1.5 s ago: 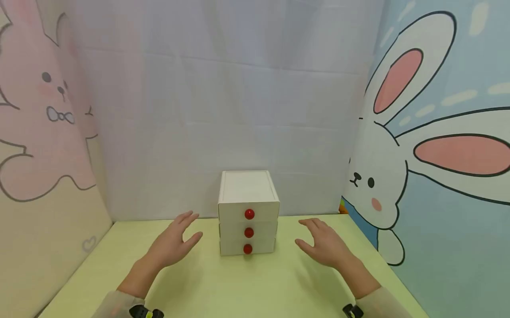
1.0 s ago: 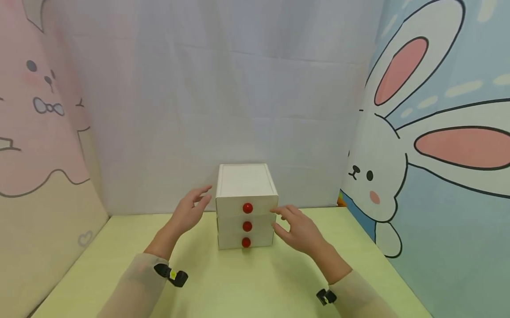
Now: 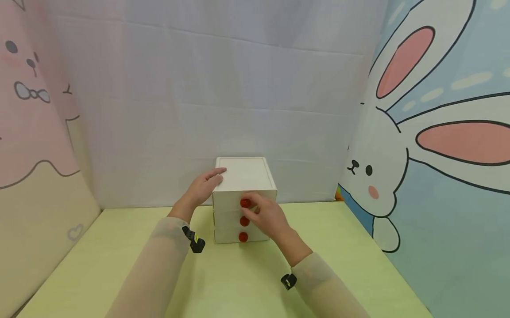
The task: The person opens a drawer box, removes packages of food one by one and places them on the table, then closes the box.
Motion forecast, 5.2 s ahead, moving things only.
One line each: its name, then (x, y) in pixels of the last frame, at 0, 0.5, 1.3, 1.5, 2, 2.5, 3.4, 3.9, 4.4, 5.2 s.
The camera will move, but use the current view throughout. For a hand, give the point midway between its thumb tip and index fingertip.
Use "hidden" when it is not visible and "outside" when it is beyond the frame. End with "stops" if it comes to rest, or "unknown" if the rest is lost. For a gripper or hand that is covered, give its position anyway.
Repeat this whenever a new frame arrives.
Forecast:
white drawer with red knob: (245, 201) (245, 202) (244, 202) (244, 202) (245, 204) (245, 207) (247, 210) (247, 212) (250, 214) (250, 217)
right hand: (240, 205) (239, 206) (239, 207) (240, 207) (241, 211) (241, 216) (243, 222) (243, 224) (246, 227) (246, 231)

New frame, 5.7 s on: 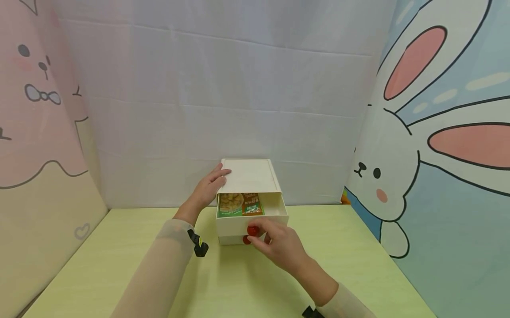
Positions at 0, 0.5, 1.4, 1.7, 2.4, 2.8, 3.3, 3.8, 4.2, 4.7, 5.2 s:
white drawer with red knob: (252, 218) (252, 219) (253, 222) (252, 224) (252, 225) (252, 227) (252, 230) stops
green and orange soup packet: (241, 205) (241, 205) (241, 205) (241, 205) (241, 205) (241, 205) (241, 205) (241, 205) (241, 205) (241, 205) (242, 218)
right hand: (247, 234) (247, 235) (248, 242) (249, 244) (249, 248) (249, 251) (249, 256) (250, 260) (249, 262) (256, 219) (251, 221)

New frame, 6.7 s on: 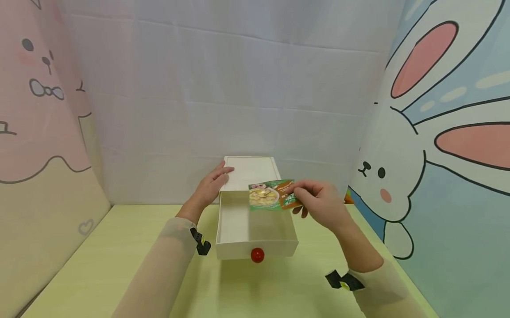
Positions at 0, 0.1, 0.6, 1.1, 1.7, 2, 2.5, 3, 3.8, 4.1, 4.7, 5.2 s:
green and orange soup packet: (273, 195) (283, 188) (317, 181) (321, 202) (309, 212) stops
right hand: (289, 193) (298, 187) (328, 182) (328, 202) (313, 218) (314, 216) (305, 200) (286, 203) (254, 246) (248, 257) (248, 257) (247, 249)

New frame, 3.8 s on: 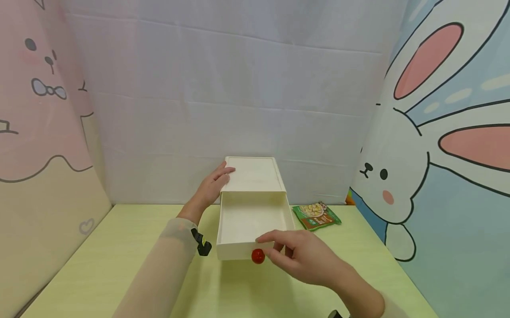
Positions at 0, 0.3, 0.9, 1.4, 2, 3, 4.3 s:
white drawer with red knob: (257, 231) (256, 232) (257, 231) (256, 226) (255, 220) (253, 208) (253, 201)
right hand: (260, 248) (253, 259) (254, 259) (253, 250) (252, 238) (249, 217) (249, 204)

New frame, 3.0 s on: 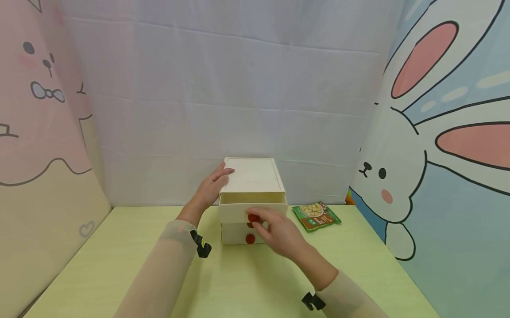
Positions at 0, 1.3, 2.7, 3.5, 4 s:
right hand: (248, 219) (247, 206) (247, 227) stops

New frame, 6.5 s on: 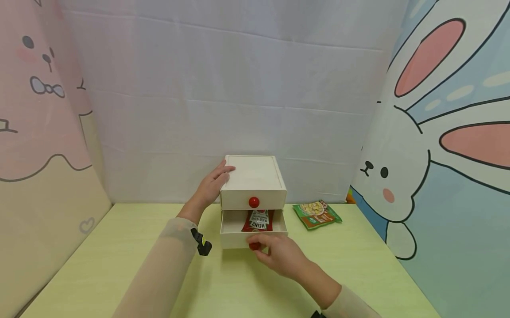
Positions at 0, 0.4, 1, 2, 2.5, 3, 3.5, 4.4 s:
white drawer with red knob: (253, 232) (254, 234) (254, 237) (255, 241) (254, 244) (254, 246) stops
right hand: (250, 248) (250, 252) (251, 257) (251, 267) (250, 273) (249, 277) stops

